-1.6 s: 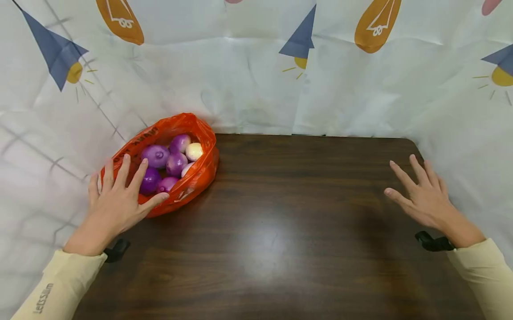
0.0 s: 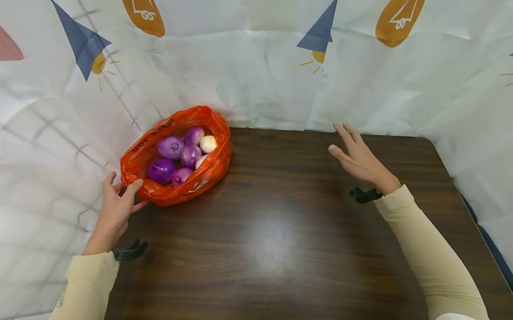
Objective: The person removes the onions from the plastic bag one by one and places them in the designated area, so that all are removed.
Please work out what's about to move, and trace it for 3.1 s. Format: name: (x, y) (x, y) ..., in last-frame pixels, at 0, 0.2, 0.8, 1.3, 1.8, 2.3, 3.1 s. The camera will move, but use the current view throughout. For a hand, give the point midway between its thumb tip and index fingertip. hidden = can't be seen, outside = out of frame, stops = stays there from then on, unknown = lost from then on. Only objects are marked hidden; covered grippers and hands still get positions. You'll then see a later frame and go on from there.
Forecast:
left hand: (116, 175) (119, 173) (127, 174) (125, 171) (125, 174) (117, 177) (119, 173)
right hand: (327, 134) (314, 132) (286, 127) (262, 125) (239, 126) (217, 121) (220, 125)

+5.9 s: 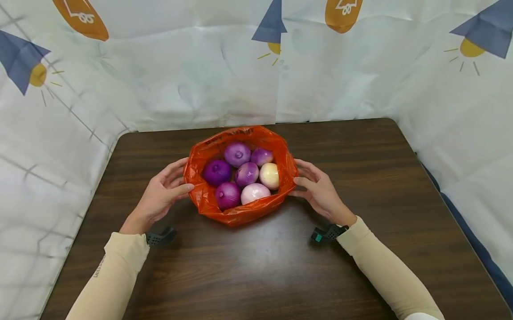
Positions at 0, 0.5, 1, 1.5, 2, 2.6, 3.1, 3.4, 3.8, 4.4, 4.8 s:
red plastic bag: (240, 175) (253, 185) (256, 188) stops
pale pinkish-white onion: (255, 195) (266, 206) (268, 209) (267, 209) (267, 209) (267, 209) (267, 209) (267, 209) (270, 212) (271, 214) (271, 216)
magenta-purple onion: (228, 196) (238, 204) stops
left hand: (180, 173) (191, 180) (193, 181) (187, 179) (181, 173) (193, 175) (196, 177) stops
right hand: (286, 169) (300, 183) (306, 187) (313, 168) (281, 169) (251, 193) (252, 203) (255, 208) (258, 212) (258, 216) (258, 218)

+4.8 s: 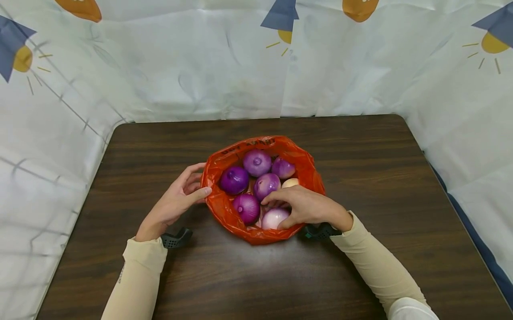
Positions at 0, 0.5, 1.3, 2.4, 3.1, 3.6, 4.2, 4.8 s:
pale pinkish-white onion: (276, 219) (274, 215) (274, 196) (328, 151) (339, 148) (336, 152) (331, 157) (332, 158)
right hand: (263, 220) (262, 216) (272, 192) (333, 145) (342, 144) (338, 147) (332, 151) (336, 150)

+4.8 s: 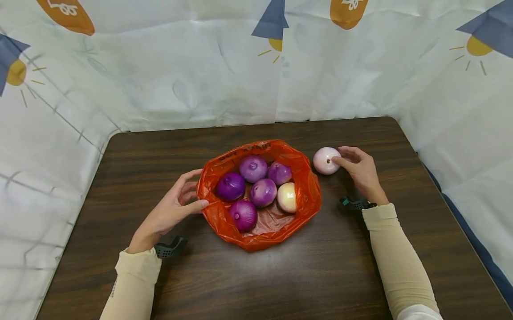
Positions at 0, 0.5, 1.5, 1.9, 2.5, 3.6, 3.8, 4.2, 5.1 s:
right hand: (330, 153) (341, 149) (298, 149) (265, 172) (238, 203) (230, 218) (229, 219) stops

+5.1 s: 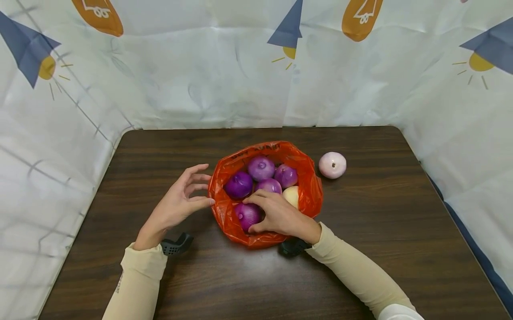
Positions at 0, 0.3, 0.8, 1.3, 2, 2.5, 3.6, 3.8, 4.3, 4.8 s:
magenta-purple onion: (248, 216) (250, 213) (254, 210) (259, 204) (286, 182) (313, 165) (361, 147) (364, 148) (364, 152) (364, 157)
right hand: (237, 219) (241, 216) (247, 211) (252, 207) (281, 187) (311, 169) (360, 149) (363, 149) (362, 152) (361, 157)

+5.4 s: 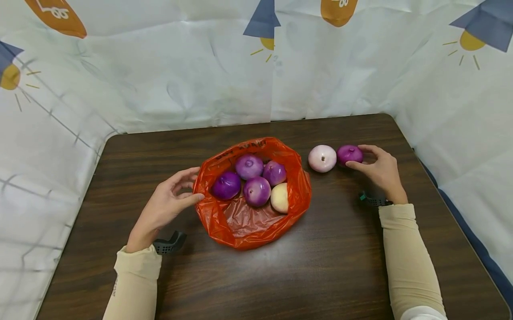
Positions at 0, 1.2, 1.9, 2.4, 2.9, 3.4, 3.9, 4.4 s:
right hand: (348, 155) (353, 151) (342, 148) (310, 143) (259, 157) (238, 177) (241, 186) (245, 187)

